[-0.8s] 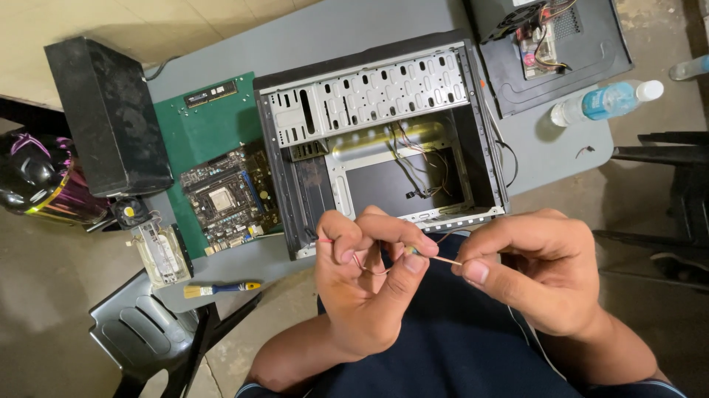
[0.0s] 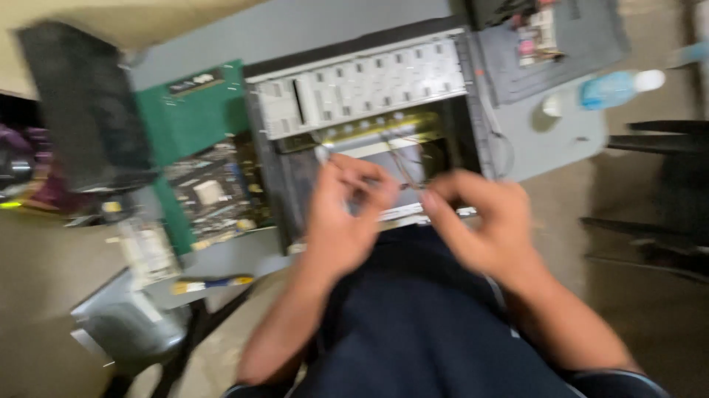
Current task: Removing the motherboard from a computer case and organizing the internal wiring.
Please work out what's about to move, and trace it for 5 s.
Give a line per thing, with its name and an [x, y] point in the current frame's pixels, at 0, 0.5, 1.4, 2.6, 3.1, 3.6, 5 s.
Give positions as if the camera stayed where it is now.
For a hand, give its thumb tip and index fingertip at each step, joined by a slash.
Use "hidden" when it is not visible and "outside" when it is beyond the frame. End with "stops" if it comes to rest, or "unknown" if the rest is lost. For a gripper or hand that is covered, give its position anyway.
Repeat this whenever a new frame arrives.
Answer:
thin orange-and-white wire with connector: [408, 188] [379, 202] [378, 201] [359, 170] [351, 162] [349, 165] [359, 191]
left hand: [384, 184]/[352, 184] [361, 200]/[342, 195] [349, 195]/[341, 204] [343, 179]/[344, 179] [343, 177]/[343, 177] [337, 178]/[340, 179] [371, 133]/[369, 130]
right hand: [427, 196]/[424, 205] [387, 176]/[387, 180] [380, 177]/[382, 182] [365, 144]/[365, 144] [361, 143]/[360, 145] [353, 150]/[353, 149] [360, 149]/[358, 147]

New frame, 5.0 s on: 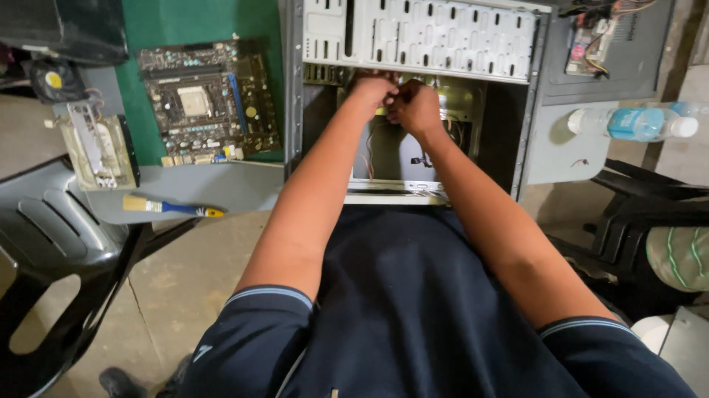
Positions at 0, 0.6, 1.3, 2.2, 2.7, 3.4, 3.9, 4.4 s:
thin orange-and-white wire with connector: [369, 146] [370, 150] [374, 149] [367, 151] [382, 168] [395, 174] [402, 169] [396, 149]
left hand: [396, 86]/[396, 82] [393, 85]/[393, 89] [397, 83]/[391, 80] [394, 88]/[395, 84] [394, 108]/[406, 108] [394, 150]/[404, 128] [407, 146]/[415, 141] [382, 126]/[386, 116]
right hand: [392, 100]/[390, 97] [399, 97]/[392, 104] [398, 97]/[390, 102] [395, 103]/[394, 105] [408, 144]/[402, 149] [399, 184]/[399, 179] [401, 183]/[402, 181] [407, 167]/[405, 167]

